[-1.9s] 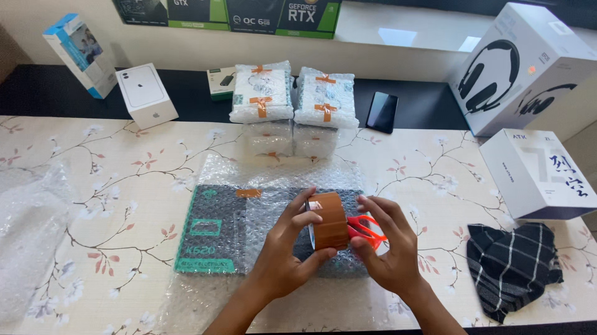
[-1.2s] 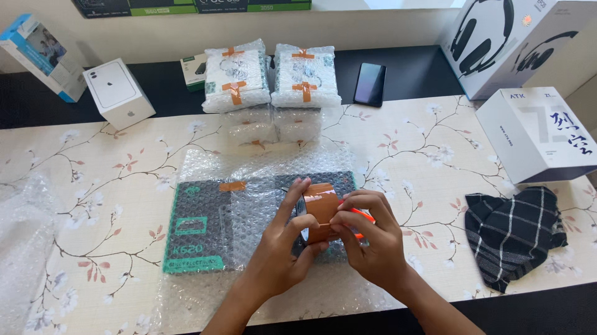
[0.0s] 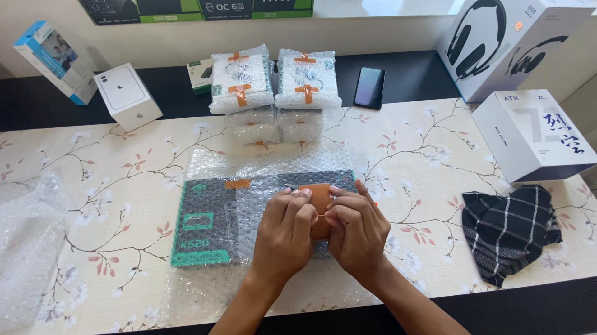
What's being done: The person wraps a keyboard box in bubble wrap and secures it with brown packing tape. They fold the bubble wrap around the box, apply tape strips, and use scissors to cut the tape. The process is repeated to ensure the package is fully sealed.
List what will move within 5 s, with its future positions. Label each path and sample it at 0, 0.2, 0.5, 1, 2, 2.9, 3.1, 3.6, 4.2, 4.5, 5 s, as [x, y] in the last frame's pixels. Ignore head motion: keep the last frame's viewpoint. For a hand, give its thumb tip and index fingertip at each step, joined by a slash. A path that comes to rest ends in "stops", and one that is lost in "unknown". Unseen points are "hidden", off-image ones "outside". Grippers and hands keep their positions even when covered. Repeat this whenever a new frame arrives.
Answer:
brown packing tape roll: [316, 209] [317, 210] [315, 213] [305, 218] [302, 229] [297, 231] [299, 230] [303, 225] [320, 221] [356, 185] [392, 172]
red-handled scissors: [366, 201] [366, 201] [366, 201] [341, 207] [360, 226] [362, 215] [360, 205] [327, 211] [339, 206] [379, 179] [389, 169]
short strip of brown tape: hidden hidden hidden hidden hidden [303, 203] [298, 202] [293, 184] [290, 203] [335, 194] [356, 216]
left hand: [310, 212]/[311, 216] [307, 212]/[309, 217] [304, 204]/[305, 203] [294, 205]/[297, 207] [289, 234]/[294, 216] [300, 250]/[292, 213] [300, 247]/[284, 205] [315, 250]/[289, 189] [335, 250]/[287, 215] [353, 251]/[332, 202] [347, 248]/[350, 223]
right hand: [338, 211]/[332, 216] [337, 218]/[328, 220] [355, 202]/[353, 184] [354, 217]/[350, 206] [389, 248]/[375, 216] [393, 229]/[382, 208] [384, 224]/[375, 205] [336, 232]/[339, 194] [340, 242]/[333, 201] [361, 190]/[374, 178] [370, 182]/[399, 170]

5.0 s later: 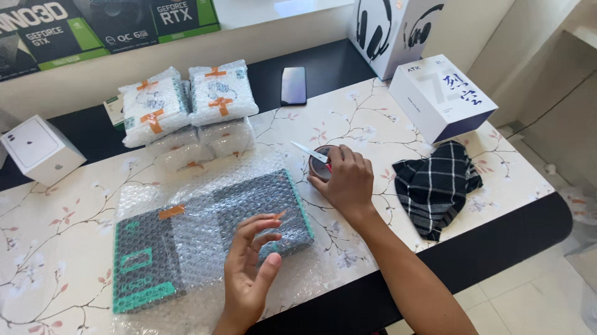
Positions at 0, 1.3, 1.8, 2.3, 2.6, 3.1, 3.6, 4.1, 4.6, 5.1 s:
brown packing tape roll: [323, 163] [335, 165] stops
red-handled scissors: [323, 160] [338, 162] stops
short strip of brown tape: [279, 216] [118, 294] [116, 300] [139, 291] [134, 288] [149, 288] [151, 288] stops
left hand: [274, 249]/[276, 224] [143, 276]/[143, 277] [148, 276]/[148, 277] [159, 281]/[156, 282] [163, 275]/[165, 258] [171, 275]/[173, 266] [171, 273]/[177, 262] [173, 273]/[178, 261] [173, 274]/[165, 262] [174, 275]/[174, 263]
right hand: [308, 177]/[330, 159] [217, 283]/[205, 270] [195, 286]/[186, 280] [196, 288]/[184, 278] [200, 286]/[185, 281] [195, 287]/[203, 282] [196, 287]/[196, 280] [198, 284]/[182, 281] [203, 276]/[175, 281] [202, 278]/[180, 283]

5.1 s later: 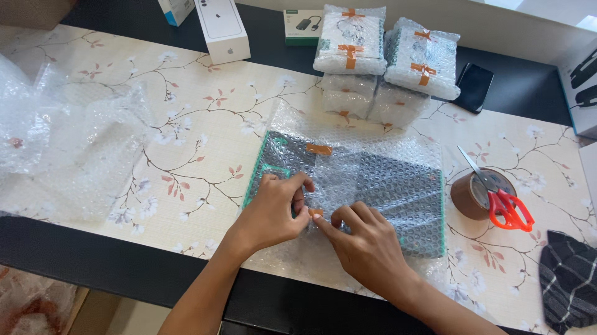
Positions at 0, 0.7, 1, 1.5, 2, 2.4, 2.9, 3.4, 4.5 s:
bubble-wrapped keyboard box: [346, 193] [346, 193] [346, 193] [347, 195] [342, 182] [341, 184] [342, 184] [338, 175] [314, 185]
left hand: [309, 207]/[313, 197] [298, 202]/[307, 197] [305, 213]/[301, 188] [258, 159]/[257, 151] [271, 167]/[252, 136] [240, 147]/[243, 128] [241, 152]/[247, 127] [253, 157]/[250, 141] [219, 148]/[206, 133]
right hand: [331, 226]/[316, 219] [312, 249]/[311, 212] [320, 243]/[317, 216] [439, 186]/[450, 192] [435, 181]/[436, 170] [458, 176]/[444, 159] [452, 186]/[445, 155] [425, 185]/[440, 165] [385, 215]/[409, 175]

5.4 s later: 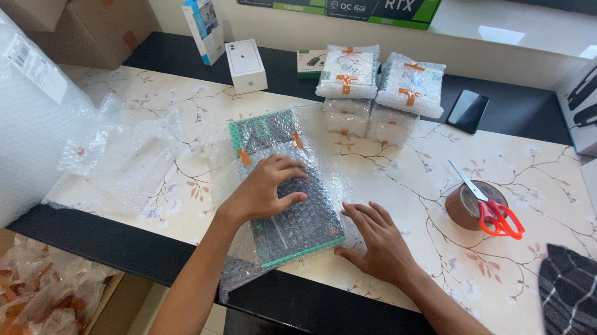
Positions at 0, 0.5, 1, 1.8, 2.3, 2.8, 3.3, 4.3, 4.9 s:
bubble-wrapped keyboard box: [285, 189] [288, 191] [285, 191] [308, 192] [323, 178] [328, 177] stops
left hand: [305, 198]/[308, 178] [328, 186]/[324, 174] [327, 183]/[319, 171] [319, 247]/[331, 199] [298, 218]/[299, 176] [258, 211]/[254, 169] [298, 252]/[303, 226] [298, 238]/[298, 223] [309, 259]/[307, 223]
right hand: [334, 251]/[344, 206] [337, 248]/[342, 211] [328, 250]/[322, 236] [387, 206]/[381, 196] [368, 228]/[371, 207] [383, 223]/[385, 202] [319, 258]/[323, 239] [314, 232]/[317, 234] [329, 244]/[334, 248]

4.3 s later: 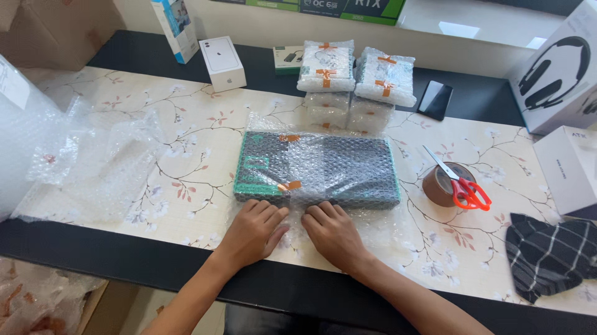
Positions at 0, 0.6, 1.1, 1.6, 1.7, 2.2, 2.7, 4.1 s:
left hand: [289, 228]/[287, 214] [301, 247]/[296, 214] [293, 218]/[293, 216] [279, 227]/[270, 204] [265, 238]/[234, 202] [238, 234]/[239, 211] [259, 221]/[259, 212] [376, 240]/[380, 223]
right hand: [303, 221]/[307, 223] [319, 231]/[324, 235] [318, 216]/[320, 218] [311, 223]/[312, 222] [310, 234]/[313, 234] [284, 243]/[291, 221] [380, 207]/[368, 203] [402, 228]/[398, 184]

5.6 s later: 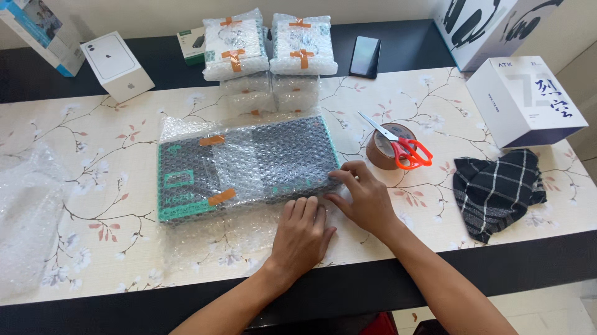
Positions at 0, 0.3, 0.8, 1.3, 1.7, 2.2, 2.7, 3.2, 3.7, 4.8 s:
brown packing tape roll: [390, 146] [390, 146] [390, 146] [390, 146] [390, 146] [390, 146] [390, 146] [390, 146] [381, 147] [306, 167]
red-handled scissors: [398, 142] [398, 142] [398, 142] [398, 142] [398, 142] [398, 142] [398, 142] [398, 142] [395, 137] [358, 161]
left hand: [334, 226]/[320, 211] [332, 233]/[321, 205] [141, 245]/[157, 232] [161, 231]/[171, 229] [170, 229]/[174, 221] [174, 227]/[176, 223] [192, 235]/[187, 234] [288, 230]/[281, 220] [335, 192]/[334, 190] [305, 195]/[286, 152]
right hand: [326, 194]/[333, 175] [327, 192]/[331, 175] [285, 223]/[285, 216] [206, 251]/[198, 229] [177, 275]/[200, 240] [195, 231]/[190, 225] [318, 229]/[318, 218] [319, 238]/[316, 206] [375, 161]/[404, 123] [341, 186]/[358, 151]

